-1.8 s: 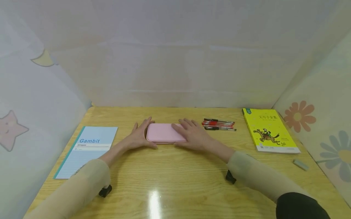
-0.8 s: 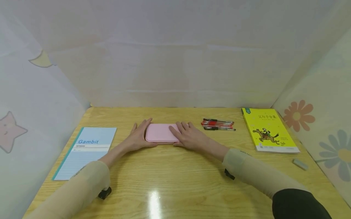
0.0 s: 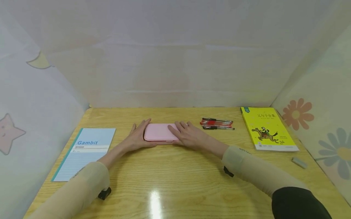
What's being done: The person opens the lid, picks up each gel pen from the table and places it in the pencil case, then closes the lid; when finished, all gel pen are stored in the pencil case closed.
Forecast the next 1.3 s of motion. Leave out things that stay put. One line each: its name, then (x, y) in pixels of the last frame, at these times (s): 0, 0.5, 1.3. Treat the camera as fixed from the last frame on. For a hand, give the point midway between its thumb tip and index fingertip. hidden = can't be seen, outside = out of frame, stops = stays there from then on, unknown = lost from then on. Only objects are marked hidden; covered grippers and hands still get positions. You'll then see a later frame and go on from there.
right hand: (166, 135) (166, 134) (168, 117)

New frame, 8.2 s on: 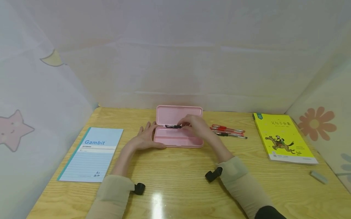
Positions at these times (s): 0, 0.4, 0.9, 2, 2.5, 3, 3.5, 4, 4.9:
right hand: (176, 127) (176, 129) (177, 131) (179, 128) (202, 120) (223, 124) (222, 132) (222, 135) (223, 137)

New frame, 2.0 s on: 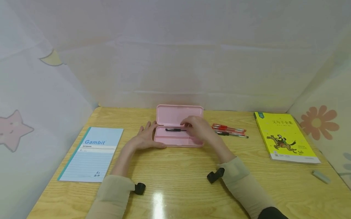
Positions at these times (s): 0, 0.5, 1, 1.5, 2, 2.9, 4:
black gel pen: (231, 134) (231, 134) (231, 134) (231, 134) (231, 135) (232, 136) (208, 119)
right hand: (179, 127) (203, 120) (224, 123) (223, 131) (223, 134) (224, 136) (199, 118)

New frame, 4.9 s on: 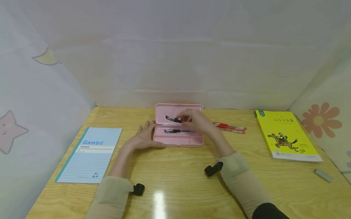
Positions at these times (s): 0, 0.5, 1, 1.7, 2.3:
right hand: (174, 122) (172, 125) (173, 127) (174, 128) (183, 122)

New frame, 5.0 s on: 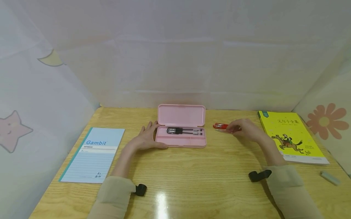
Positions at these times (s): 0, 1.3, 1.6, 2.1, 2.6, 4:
slim pinkish-red gel pen: (231, 132) (228, 125) (220, 122) (196, 116) (189, 119) (187, 128)
right hand: (226, 133) (219, 124) (211, 120) (187, 114) (181, 118) (178, 129)

